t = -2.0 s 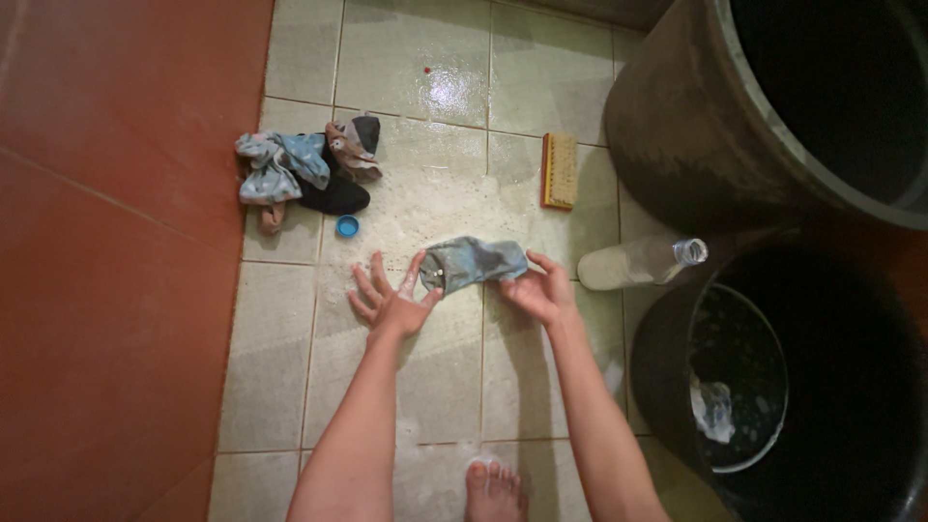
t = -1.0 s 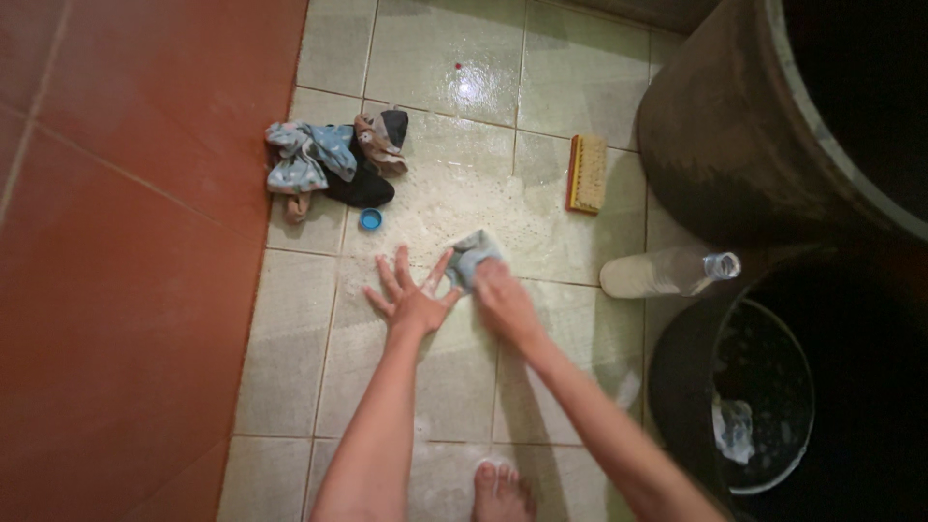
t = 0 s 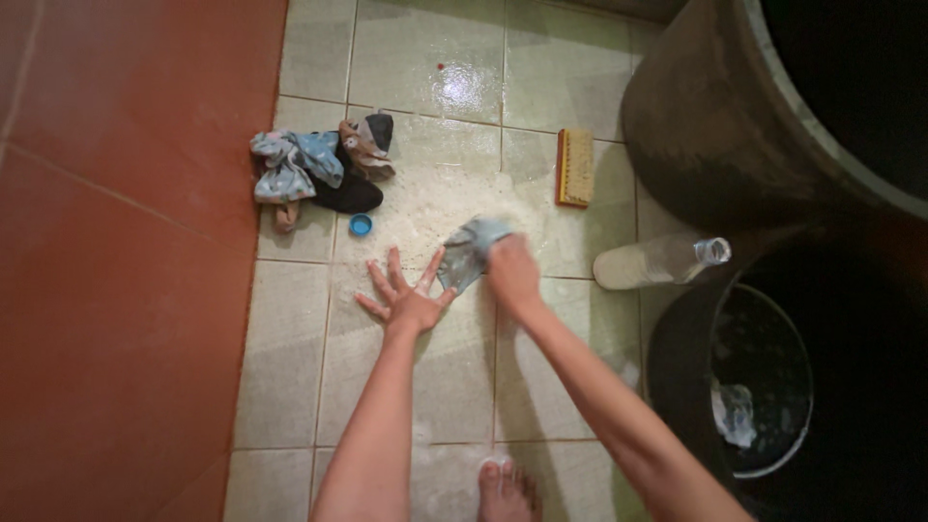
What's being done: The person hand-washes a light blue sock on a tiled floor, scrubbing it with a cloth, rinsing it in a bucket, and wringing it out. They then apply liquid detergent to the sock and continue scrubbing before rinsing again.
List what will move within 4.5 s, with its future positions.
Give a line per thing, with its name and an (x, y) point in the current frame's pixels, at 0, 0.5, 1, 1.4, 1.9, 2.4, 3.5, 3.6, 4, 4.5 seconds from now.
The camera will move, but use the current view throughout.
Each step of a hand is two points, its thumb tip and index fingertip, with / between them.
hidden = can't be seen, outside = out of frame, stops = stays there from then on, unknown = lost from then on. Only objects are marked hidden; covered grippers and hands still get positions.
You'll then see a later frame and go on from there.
light blue sock: (473, 249) (459, 266) (467, 249) (469, 249) (466, 249) (467, 244) (468, 267) (462, 269) (460, 266) (482, 254)
right hand: (489, 272)/(496, 258) (478, 294)/(474, 279) (491, 271)/(489, 257) (492, 267)/(490, 249) (488, 268)/(486, 255) (482, 274)/(484, 259) (484, 284)/(481, 276) (469, 297)/(462, 285) (471, 294)/(471, 282) (501, 267)/(503, 253)

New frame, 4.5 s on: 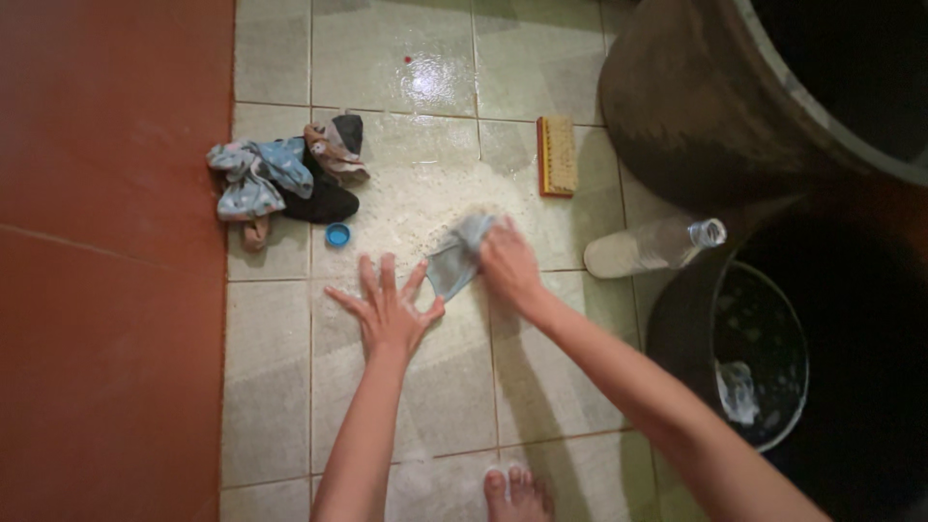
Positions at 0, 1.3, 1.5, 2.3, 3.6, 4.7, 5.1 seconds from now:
light blue sock: (461, 252) (446, 269) (438, 272) (440, 276) stops
right hand: (483, 264)/(483, 249) (471, 289)/(462, 269) (466, 279)/(466, 262) (460, 303)/(455, 280) (456, 305)/(446, 283) (458, 307)/(450, 287) (463, 308)/(451, 286)

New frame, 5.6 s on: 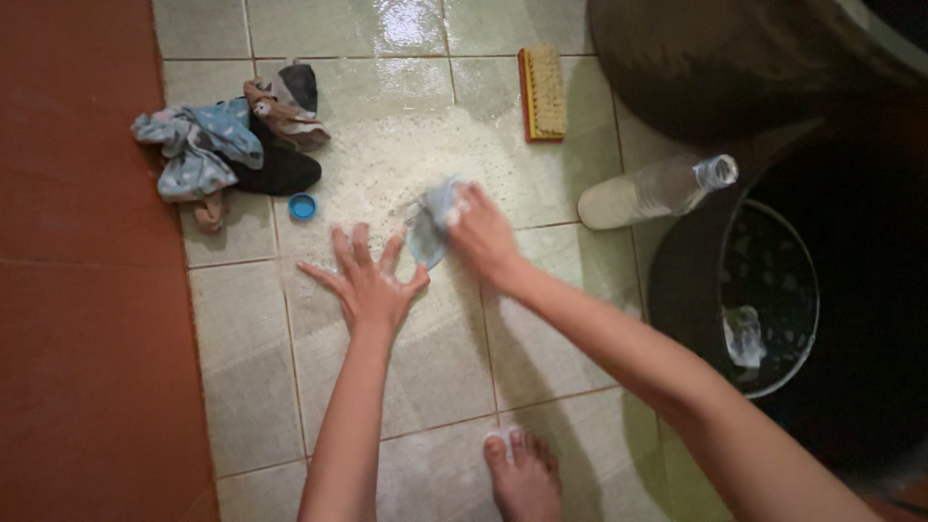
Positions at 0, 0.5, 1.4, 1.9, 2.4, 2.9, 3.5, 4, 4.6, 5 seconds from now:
light blue sock: (435, 220) (430, 238) (426, 253) (436, 225) (426, 243) (427, 237) (427, 246) (429, 242) (424, 246) (440, 228)
right hand: (453, 235)/(444, 215) (454, 266)/(440, 244) (445, 265)/(434, 248) (453, 248)/(437, 225) (448, 273)/(428, 246) (449, 245)/(435, 225) (454, 262)/(452, 255) (451, 257)/(441, 239) (448, 251)/(440, 240) (469, 251)/(454, 239)

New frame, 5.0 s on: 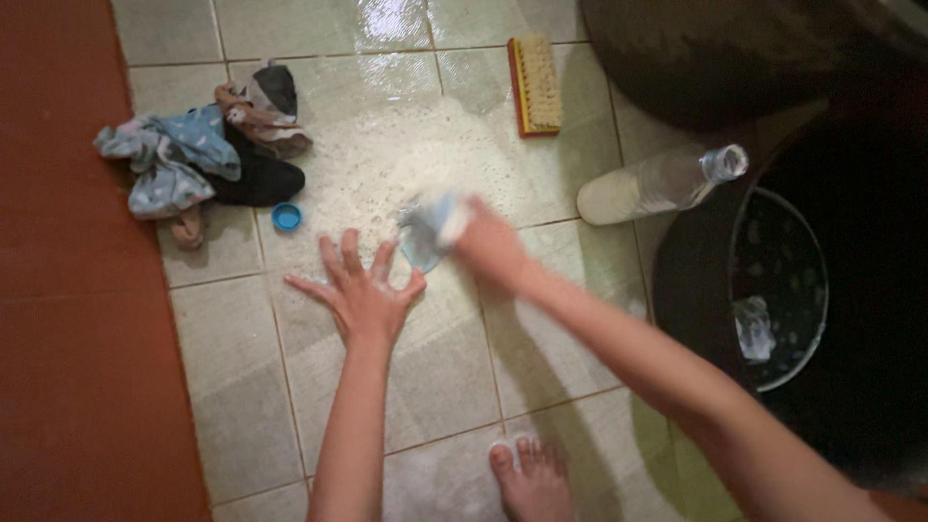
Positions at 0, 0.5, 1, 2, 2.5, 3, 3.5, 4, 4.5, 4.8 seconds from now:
light blue sock: (432, 228) (458, 216) (462, 209) (439, 222) (423, 223) (420, 237) (426, 233) (427, 217) (433, 215) (435, 210)
right hand: (464, 250)/(448, 238) (500, 187)/(494, 182) (521, 159)/(518, 151) (453, 255)/(445, 246) (440, 247)/(423, 226) (450, 255)/(449, 248) (452, 247)/(450, 241) (448, 235)/(449, 229) (454, 235)/(458, 234) (458, 230)/(459, 224)

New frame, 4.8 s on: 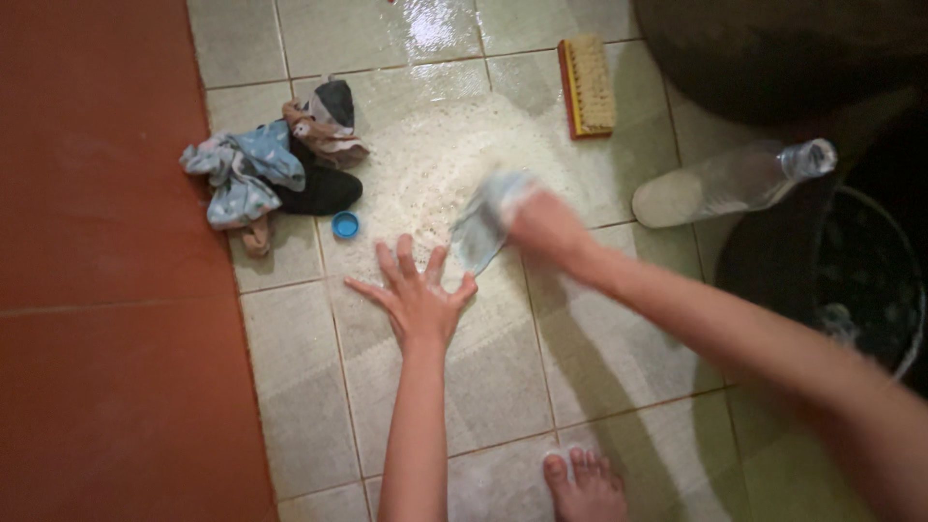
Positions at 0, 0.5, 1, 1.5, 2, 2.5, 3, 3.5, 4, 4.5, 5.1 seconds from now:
light blue sock: (489, 216) (493, 217) (483, 242) (474, 254) (482, 216) (484, 216) (491, 220) (485, 233) (482, 237) (492, 207) (491, 222)
left hand: (470, 279)/(441, 251) (470, 277)/(443, 252) (472, 277)/(441, 248) (471, 291)/(439, 254) (473, 272)/(442, 245) (470, 275)/(442, 247) (474, 274)/(447, 246) (473, 274)/(445, 243) (474, 274)/(444, 244) (473, 270)/(445, 243) (470, 259)/(440, 241)
right hand: (510, 235)/(511, 230) (518, 251)/(516, 242) (498, 269)/(481, 253) (504, 263)/(505, 251) (501, 232)/(491, 211) (513, 233)/(507, 226) (522, 244)/(507, 229) (512, 268)/(489, 244) (506, 242)/(491, 225) (515, 229)/(516, 214) (509, 251)/(508, 235)

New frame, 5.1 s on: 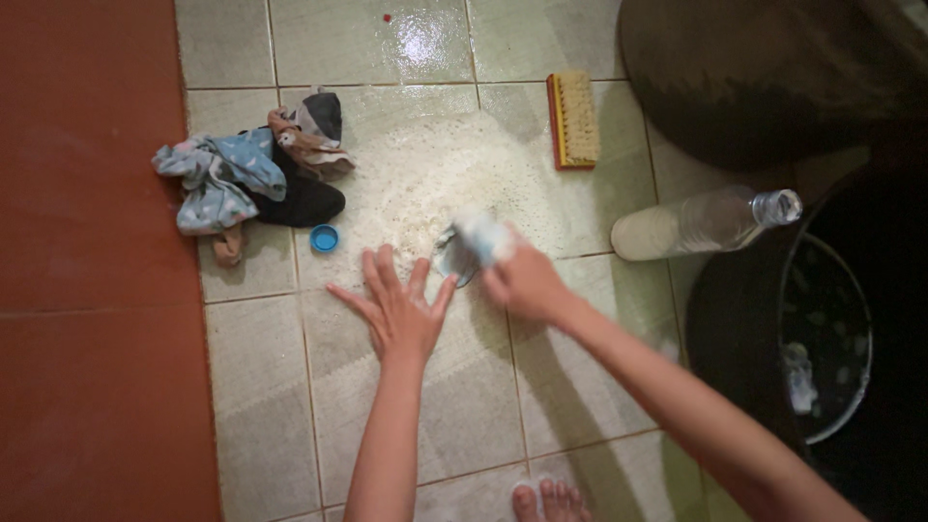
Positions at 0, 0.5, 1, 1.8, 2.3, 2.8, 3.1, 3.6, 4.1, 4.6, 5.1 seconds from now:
light blue sock: (474, 246) (461, 267) (470, 256) (470, 238) (474, 225) (471, 228) (478, 223) (474, 236) (468, 229) (479, 231) (506, 198)
right hand: (490, 275)/(490, 260) (476, 286)/(480, 271) (476, 299)/(471, 283) (485, 268)/(490, 262) (500, 212)/(515, 221) (493, 239)/(477, 212) (510, 233)/(497, 211) (485, 267)/(478, 252) (482, 244)/(466, 212) (493, 268)/(476, 248) (543, 207)/(538, 217)

